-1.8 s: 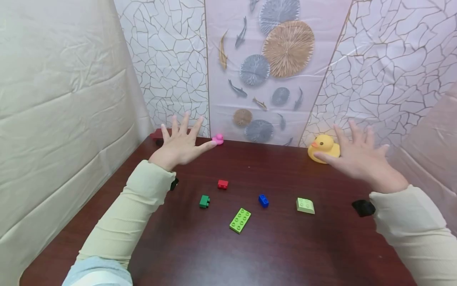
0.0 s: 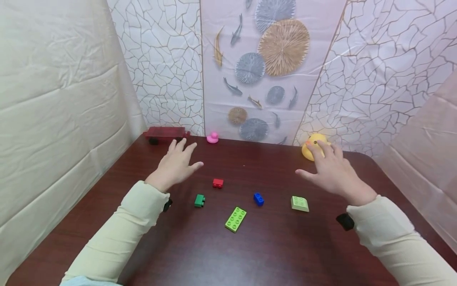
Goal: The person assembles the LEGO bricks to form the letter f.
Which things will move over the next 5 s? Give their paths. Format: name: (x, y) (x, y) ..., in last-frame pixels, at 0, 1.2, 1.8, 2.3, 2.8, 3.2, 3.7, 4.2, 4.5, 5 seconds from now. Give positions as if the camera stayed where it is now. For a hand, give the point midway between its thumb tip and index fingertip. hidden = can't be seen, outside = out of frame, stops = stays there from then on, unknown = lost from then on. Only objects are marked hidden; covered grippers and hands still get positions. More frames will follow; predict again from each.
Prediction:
small dark green brick: (200, 201) (203, 198) (205, 198) (221, 197) (230, 197) (231, 199) (232, 199) (231, 199) (230, 200) hidden
small blue brick: (258, 199) (258, 199) (258, 198) (258, 198) (256, 196) (249, 193) (241, 194) (236, 193) stops
left hand: (204, 154) (209, 200) (207, 201) (225, 201) (234, 200) stops
right hand: (304, 158) (265, 193) (262, 197) (261, 197) (260, 197) (253, 194) (246, 195) (240, 195) stops

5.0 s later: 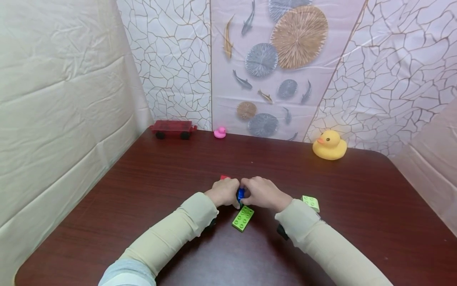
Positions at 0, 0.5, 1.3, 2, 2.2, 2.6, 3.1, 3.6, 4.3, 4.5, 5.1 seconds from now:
flat lime green plate: (243, 218) (243, 218) (243, 218) (243, 218) (243, 218) (243, 218) (242, 219) (247, 216) (253, 195) (251, 193) (249, 193)
right hand: (246, 195) (245, 196) (244, 198) (245, 197) (246, 196) (252, 204) (250, 216) (254, 217) (258, 197) (257, 195) (254, 194)

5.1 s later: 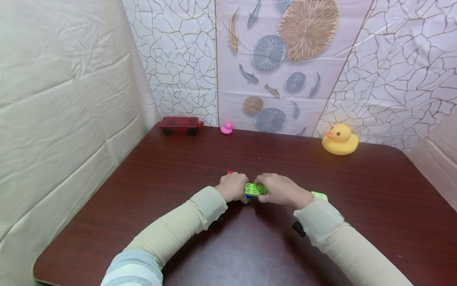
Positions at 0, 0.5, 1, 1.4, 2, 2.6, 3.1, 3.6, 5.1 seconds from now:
small dark green brick: (248, 201) (249, 201) (249, 201) (250, 201) (248, 201) (248, 202) (240, 203) (217, 196) (234, 200)
small blue brick: (248, 197) (249, 197) (249, 196) (250, 197) hidden hidden hidden (218, 193) hidden
flat lime green plate: (256, 189) (255, 188) (253, 187) (253, 187) (254, 187) (255, 189) (247, 191) (222, 183) (240, 187)
small red brick: (231, 172) (231, 172) (231, 172) (231, 172) (231, 172) (231, 172) (231, 172) (231, 172) (263, 197)
left hand: (251, 196) (251, 196) (251, 196) (252, 196) (253, 193) (252, 195) (244, 195) (220, 188) (237, 193)
right hand: (261, 190) (259, 189) (256, 190) (257, 190) (257, 191) (256, 191) (265, 186) (262, 188) (274, 199)

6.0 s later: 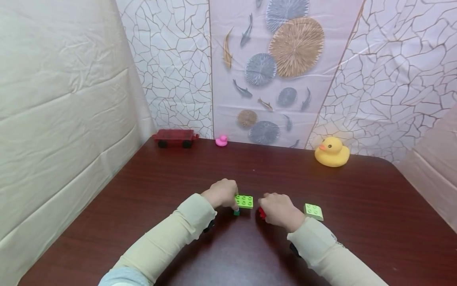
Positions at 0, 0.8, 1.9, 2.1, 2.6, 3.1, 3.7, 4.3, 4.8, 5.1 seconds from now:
flat lime green plate: (243, 201) (248, 203) (249, 203) (248, 203) (248, 200) (248, 206) (249, 207) (251, 208) (251, 209) (250, 203)
small red brick: (262, 213) (258, 195) (243, 196) stops
right hand: (271, 212) (262, 196) (246, 198) (245, 198) (246, 199) (247, 200) (246, 202) (247, 202) (249, 204) (257, 195)

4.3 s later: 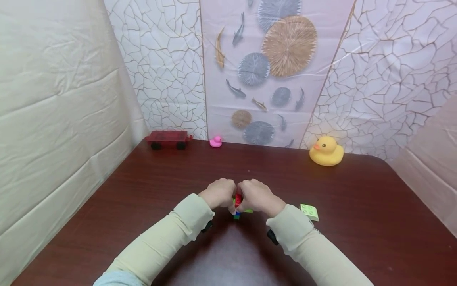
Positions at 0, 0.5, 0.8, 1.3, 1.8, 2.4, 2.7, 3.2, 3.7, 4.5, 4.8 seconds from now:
pale green curved brick: (309, 212) (309, 212) (309, 212) (309, 212) (309, 212) (309, 212) (307, 213) (304, 209) (298, 204) (287, 201) (282, 202)
right hand: (242, 204) (244, 206) (251, 196) (275, 191) (295, 198) (303, 205) (308, 210) (308, 210) (301, 202) (289, 200) (283, 202)

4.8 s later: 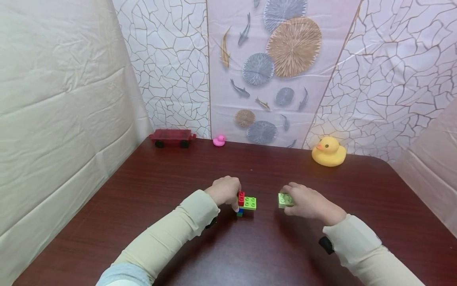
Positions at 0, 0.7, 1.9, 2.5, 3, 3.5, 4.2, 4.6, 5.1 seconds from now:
pale green curved brick: (286, 200) (272, 203) (248, 195) (247, 193) (247, 193) (248, 193) (248, 193) (249, 195) (251, 185)
right hand: (286, 201) (273, 204) (250, 195) (248, 193) (248, 195) (249, 195) (248, 195) (256, 203) (261, 198)

